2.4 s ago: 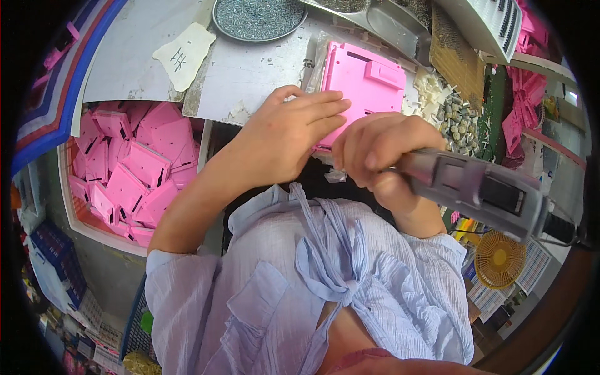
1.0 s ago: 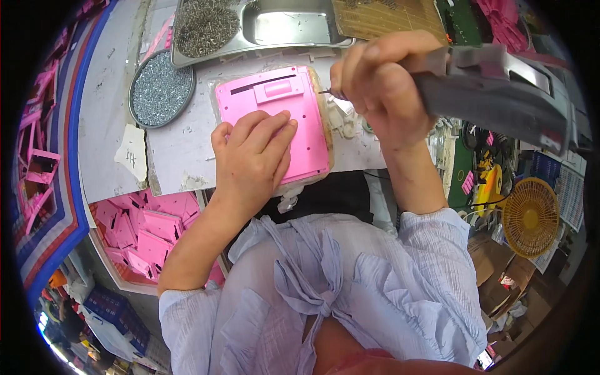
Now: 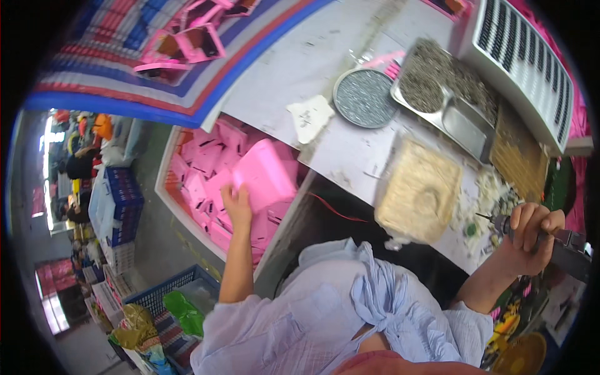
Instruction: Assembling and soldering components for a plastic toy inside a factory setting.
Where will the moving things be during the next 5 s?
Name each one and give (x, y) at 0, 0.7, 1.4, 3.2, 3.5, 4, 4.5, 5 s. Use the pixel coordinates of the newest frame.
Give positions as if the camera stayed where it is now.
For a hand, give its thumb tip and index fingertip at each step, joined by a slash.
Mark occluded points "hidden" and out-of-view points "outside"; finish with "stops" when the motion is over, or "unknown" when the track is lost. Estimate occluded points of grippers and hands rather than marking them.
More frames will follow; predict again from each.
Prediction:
grey electric screwdriver: (558, 246) (554, 186) stops
open pink toy casing with circuit board: (199, 43) (197, 42) (428, 189) (424, 190) (424, 189) (425, 190) (422, 189) (418, 191)
left hand: (248, 187)/(238, 183) (223, 43)/(200, 49) (390, 223)/(403, 182) (375, 237)/(378, 225) (365, 235)/(354, 230) (344, 225)/(346, 217) (362, 248)/(360, 241) (369, 222)/(374, 215)
right hand: (548, 243)/(546, 225) (533, 209)/(562, 188) (431, 218)/(428, 191) (397, 233)/(399, 216) (383, 225)/(388, 213) (379, 222)/(386, 216) (377, 219)/(384, 214) (449, 203)/(455, 193)

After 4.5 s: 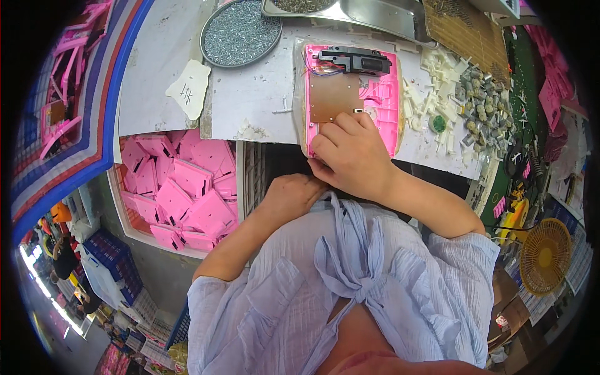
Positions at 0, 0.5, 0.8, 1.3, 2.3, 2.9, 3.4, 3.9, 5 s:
open pink toy casing with circuit board: (352, 100) (348, 105) (350, 106) (350, 105) (348, 103) (363, 97) stops
white plastic latch: hidden hidden hidden hidden hidden hidden hidden (468, 123) (431, 127)
left hand: (319, 191)/(314, 186) (309, 163)/(310, 153) (312, 166)/(314, 155) (312, 161)/(313, 152) (309, 163)/(311, 153) (334, 49)/(337, 33) outside (391, 19)/(393, 15) (399, 29)/(398, 24)
right hand: (315, 158)/(319, 149) (395, 104)/(397, 90) unknown

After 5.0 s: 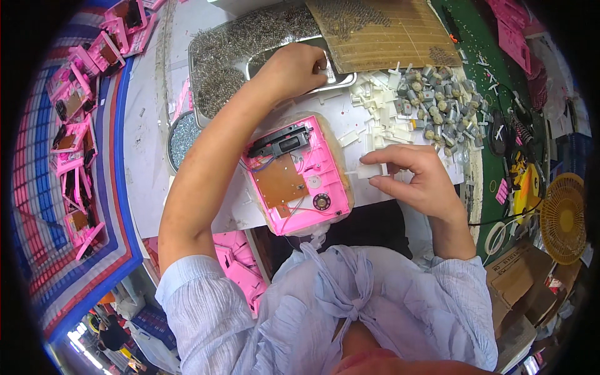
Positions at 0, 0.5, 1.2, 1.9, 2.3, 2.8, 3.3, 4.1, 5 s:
white plastic latch: (369, 171) (376, 160) (331, 219) (376, 187) (377, 190) (384, 175) (330, 182) (319, 181) (326, 179)
small metal spring: hidden hidden (311, 217) (354, 191) (351, 193) (358, 175) (315, 182) hidden hidden
left hand: (319, 74)/(318, 67) (287, 112)/(289, 107) (299, 215)/(312, 209) (309, 163)/(296, 165) (307, 157)/(297, 165) (325, 171)/(318, 168) (292, 177)/(289, 176) (294, 181)/(291, 179) (363, 195)/(357, 184)
right hand: (374, 183)/(366, 162) (371, 178)/(370, 152) (343, 229)/(331, 219) (378, 195)/(372, 176) (378, 198)/(371, 178) (385, 179)/(379, 157) (345, 189)/(336, 174) (333, 191)/(328, 182) (381, 192)/(381, 177)

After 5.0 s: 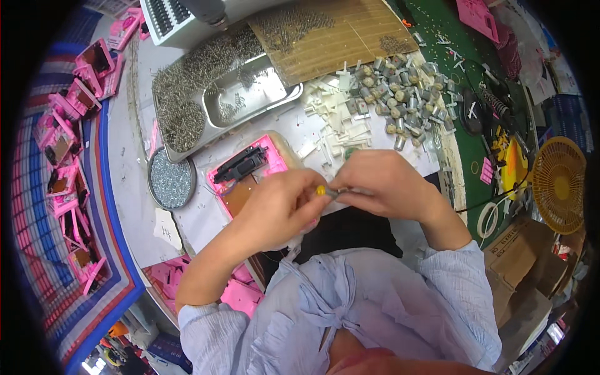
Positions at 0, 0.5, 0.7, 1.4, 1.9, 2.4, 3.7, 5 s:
grey and yellow solenoid: (326, 191) (359, 177) (363, 175) (361, 149) (353, 149) (324, 191) (291, 217) (321, 172)
small metal spring: hidden hidden hidden (321, 156) (307, 180) (316, 206) (285, 216) hidden
left hand: (325, 203)/(319, 192) (291, 37)/(286, 32) (291, 40)/(287, 35) (311, 148)/(312, 148) (297, 178)/(299, 168) (311, 214)/(307, 200) (288, 223)/(280, 217) (285, 192)/(276, 184)
right hand: (342, 197)/(339, 182) (367, 195)/(351, 165) (371, 191)/(355, 164) (372, 160)/(362, 139) (364, 155)/(354, 142) (328, 205)/(318, 175) (305, 224)/(295, 219) (329, 178)/(320, 162)

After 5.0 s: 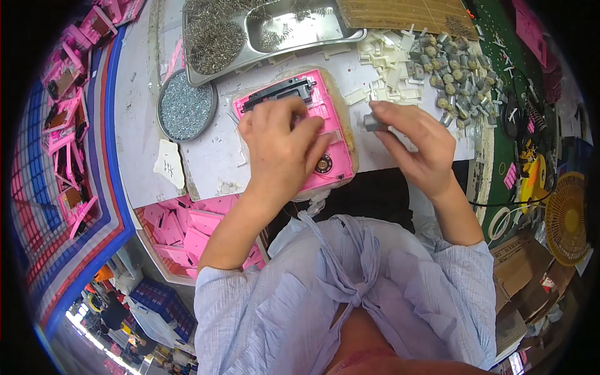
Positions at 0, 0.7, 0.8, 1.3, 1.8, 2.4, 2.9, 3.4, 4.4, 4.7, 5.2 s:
grey and yellow solenoid: (375, 123) (322, 115) (321, 114) hidden hidden hidden hidden hidden (320, 114) stops
black soldering iron: (535, 113) (535, 113) (535, 113) (535, 113) (535, 113) (535, 113) (535, 113) (535, 113) (538, 125) (544, 176) (411, 149)
left hand: (322, 137)/(316, 126) (264, 139)/(250, 126) (267, 145)/(258, 139) (274, 147)/(268, 144) (273, 144)/(268, 143) (252, 129)/(253, 130) (295, 120)/(290, 105) (303, 119)/(303, 111) (312, 123)/(306, 117) (313, 124)/(309, 118) unknown
right hand: (379, 133)/(379, 111) (335, 119)/(328, 104) (335, 119)/(328, 103) (266, 119)/(258, 110) (297, 126)/(290, 117) (290, 134)/(279, 128) (308, 117)/(307, 108) (317, 121)/(316, 107) (546, 150)/(544, 141) (548, 199)/(545, 185) (390, 159)/(400, 141)

